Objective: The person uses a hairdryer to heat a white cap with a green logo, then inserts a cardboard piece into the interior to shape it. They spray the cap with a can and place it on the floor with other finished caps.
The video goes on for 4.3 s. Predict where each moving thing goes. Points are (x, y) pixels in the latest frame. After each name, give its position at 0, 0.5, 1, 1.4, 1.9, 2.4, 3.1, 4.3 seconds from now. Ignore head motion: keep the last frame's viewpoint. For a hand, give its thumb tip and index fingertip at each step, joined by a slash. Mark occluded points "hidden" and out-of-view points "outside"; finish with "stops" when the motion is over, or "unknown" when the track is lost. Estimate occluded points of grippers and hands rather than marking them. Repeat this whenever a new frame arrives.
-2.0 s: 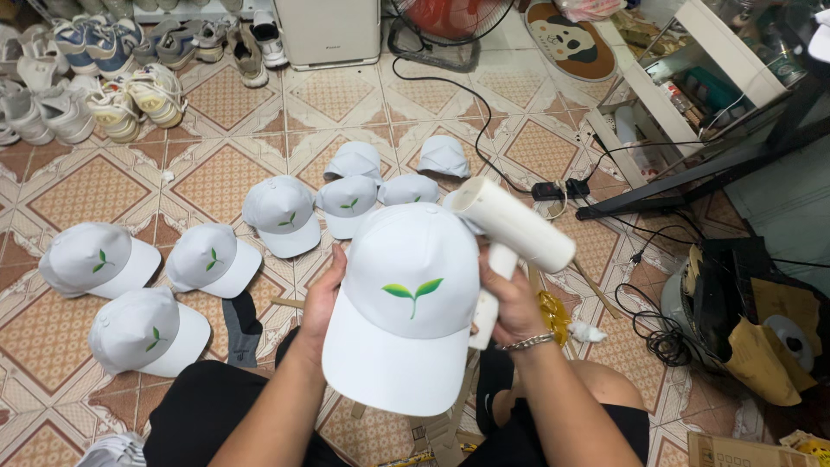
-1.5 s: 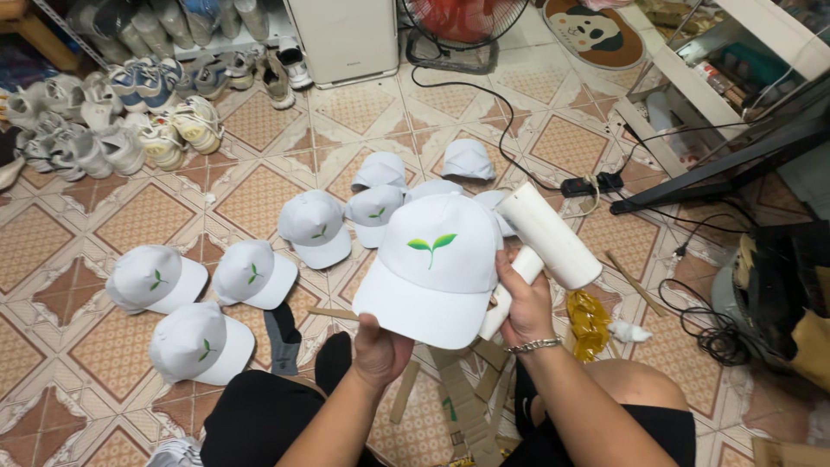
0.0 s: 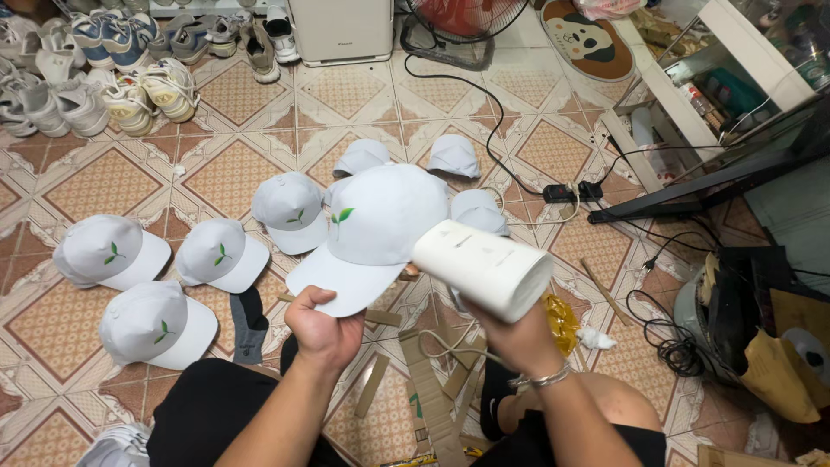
white cap with green sprout logo: (371, 236) (376, 248) (371, 247) (369, 248) (368, 258) (368, 254) (359, 234) (366, 238)
white hairdryer-like handheld steamer: (482, 272) (489, 269) (487, 253) (484, 250) (452, 293) (464, 268) (469, 264) (471, 272)
left hand: (327, 291)/(340, 252) (330, 273)/(348, 256) (324, 271)/(347, 257) (324, 272)/(346, 260) (328, 277)/(350, 264) (332, 283)/(349, 268) (341, 285)/(353, 263) (347, 294)/(357, 276)
right hand: (468, 299)/(477, 267) (485, 303)/(486, 271) (481, 293)/(473, 265) (480, 287)/(472, 257) (467, 307)/(465, 254) (457, 303)/(452, 274) (448, 297)/(454, 274) (455, 301)/(459, 287)

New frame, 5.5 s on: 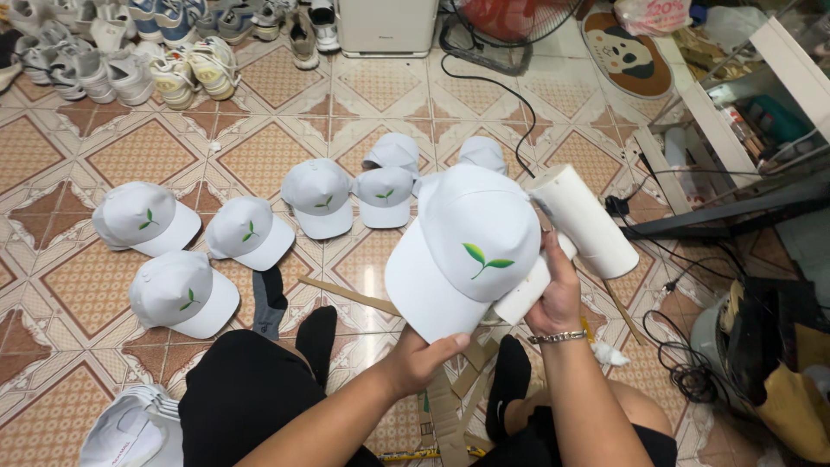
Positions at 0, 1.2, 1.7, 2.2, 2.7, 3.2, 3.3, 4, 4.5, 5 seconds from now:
white cap with green sprout logo: (467, 249) (429, 246) (420, 235) (417, 232) (412, 230) (414, 231) (414, 230) (413, 233) (420, 234) (421, 228)
white hairdryer-like handheld steamer: (576, 231) (565, 244) (492, 265) (479, 280) (489, 265) (496, 256) (488, 270) (494, 256) (492, 263) (498, 250)
left hand: (460, 339)/(473, 315) (420, 279)/(395, 241) (421, 279)/(405, 246) (422, 280)/(408, 247) (425, 281)/(409, 246) (424, 283)/(408, 248) (423, 283)/(410, 249) (424, 286)/(412, 251) (426, 286)/(415, 250) (420, 276)/(409, 241)
right hand: (555, 237)/(522, 225) (528, 257)/(528, 260) (470, 297)/(476, 286) (457, 302)/(463, 296) (463, 286)/(471, 287) (466, 280)/(471, 284) (460, 290)/(468, 294) (466, 282)/(470, 282) (466, 283)/(473, 286) (510, 275)/(481, 265)

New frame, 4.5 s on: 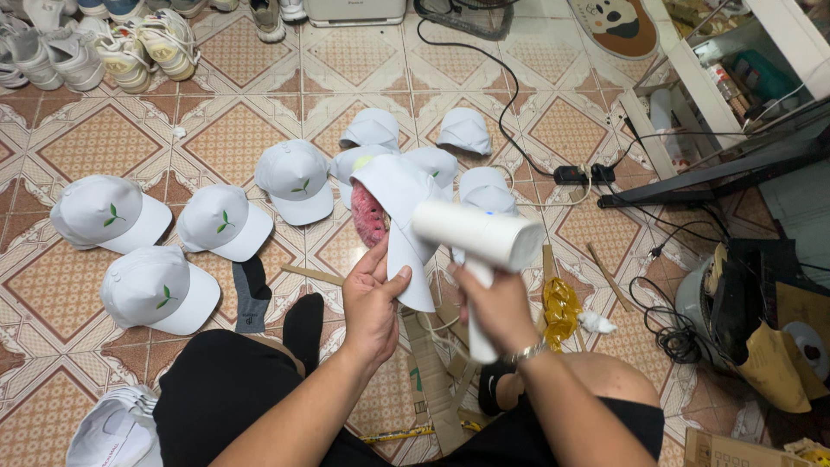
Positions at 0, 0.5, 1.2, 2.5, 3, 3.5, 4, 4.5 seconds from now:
white cap with green sprout logo: (401, 218) (401, 211) (397, 213) (415, 240) (416, 239) (410, 219) (412, 212) (407, 200)
white hairdryer-like handheld steamer: (477, 244) (483, 231) (469, 241) (530, 195) (545, 198) (525, 219) (488, 232) (477, 250)
right hand: (451, 267)/(459, 268) (496, 257)/(466, 248) (451, 286)/(453, 271) (489, 241)/(506, 223) (486, 233)/(498, 234) (514, 262)/(497, 250) (463, 287)/(472, 273) (461, 298)/(466, 281)

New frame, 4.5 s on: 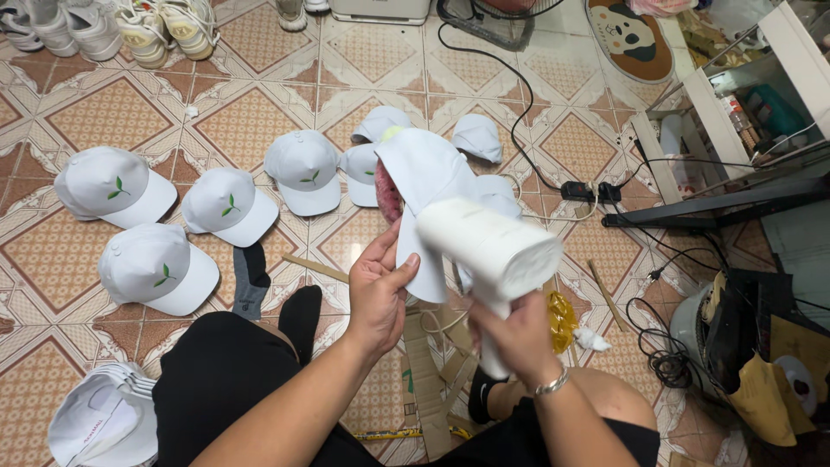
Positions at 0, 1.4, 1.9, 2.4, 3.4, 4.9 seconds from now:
white cap with green sprout logo: (423, 198) (468, 232) (453, 257) (458, 229) (398, 227) (395, 218)
white hairdryer-like handheld steamer: (489, 254) (599, 223) (571, 232) (553, 257) (535, 251) (535, 247)
left hand: (417, 260)/(407, 220) (416, 271)/(413, 226) (391, 236)/(426, 244) (417, 318)/(422, 248) (362, 285)/(375, 264) (368, 304)/(382, 268)
right hand: (469, 300)/(474, 283) (563, 231)/(562, 226) (532, 244)/(532, 238) (507, 256)/(508, 244) (516, 294)/(527, 264) (526, 280)/(509, 278)

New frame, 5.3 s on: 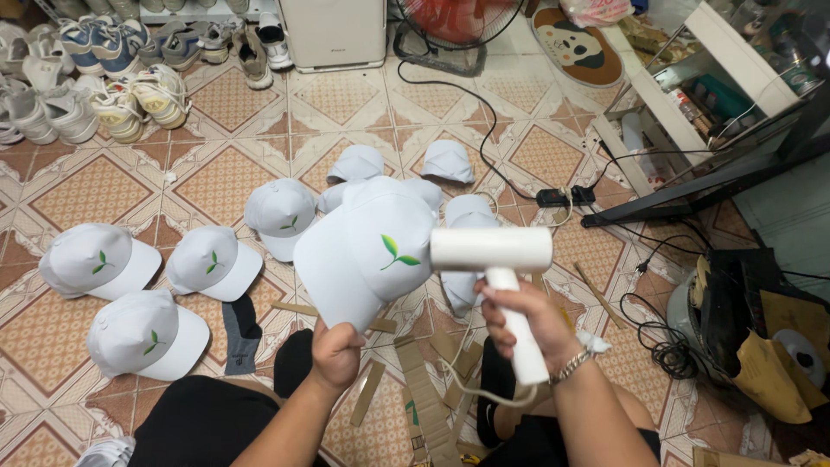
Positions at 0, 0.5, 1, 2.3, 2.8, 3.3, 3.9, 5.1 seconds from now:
white hairdryer-like handheld steamer: (494, 259) (484, 265) (447, 290) (492, 258) (497, 255) (495, 255) (492, 256) (508, 249)
left hand: (362, 333)/(362, 335) (365, 338)/(368, 339) (386, 323)/(371, 278) (360, 327)/(368, 301) (350, 326)/(359, 299) (344, 328)/(352, 299) stops
right hand: (485, 296)/(475, 297) (474, 299)/(474, 302) (429, 324)/(435, 320) (469, 291)/(476, 287) (482, 296)/(487, 282) (481, 300)/(484, 284) (487, 302)/(487, 286) (491, 290)/(496, 275)

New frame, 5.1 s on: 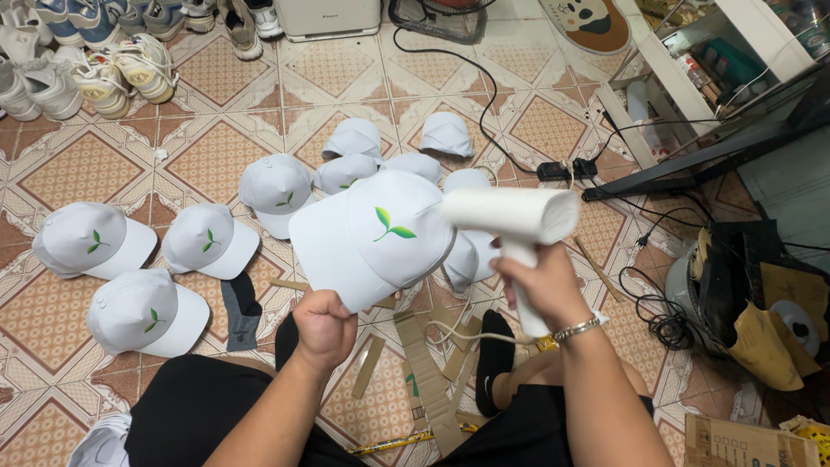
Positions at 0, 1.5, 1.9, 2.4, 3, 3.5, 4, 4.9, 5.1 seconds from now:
white cap with green sprout logo: (372, 239) (395, 245) (375, 246) (414, 273) (411, 293) (362, 244) (351, 237) (342, 248) (343, 248)
white hairdryer-like handheld steamer: (511, 224) (532, 220) (557, 212) (538, 216) (512, 222) (556, 203) (496, 245) (472, 265) (473, 266)
left hand: (339, 305)/(350, 281) (374, 279)/(381, 253) (333, 257)/(356, 239) (368, 290)/(398, 272) (354, 308)/(409, 287) (307, 266)/(343, 241) (328, 269)/(343, 242) (362, 305)/(375, 281) (360, 304)/(377, 279)
right hand: (493, 267)/(498, 252) (501, 241)/(489, 231) (539, 231)/(525, 207) (494, 259)/(504, 218) (485, 267)/(490, 230) (555, 234)/(529, 223) (494, 303)/(480, 266) (462, 324)/(454, 305) (464, 325)/(454, 299)

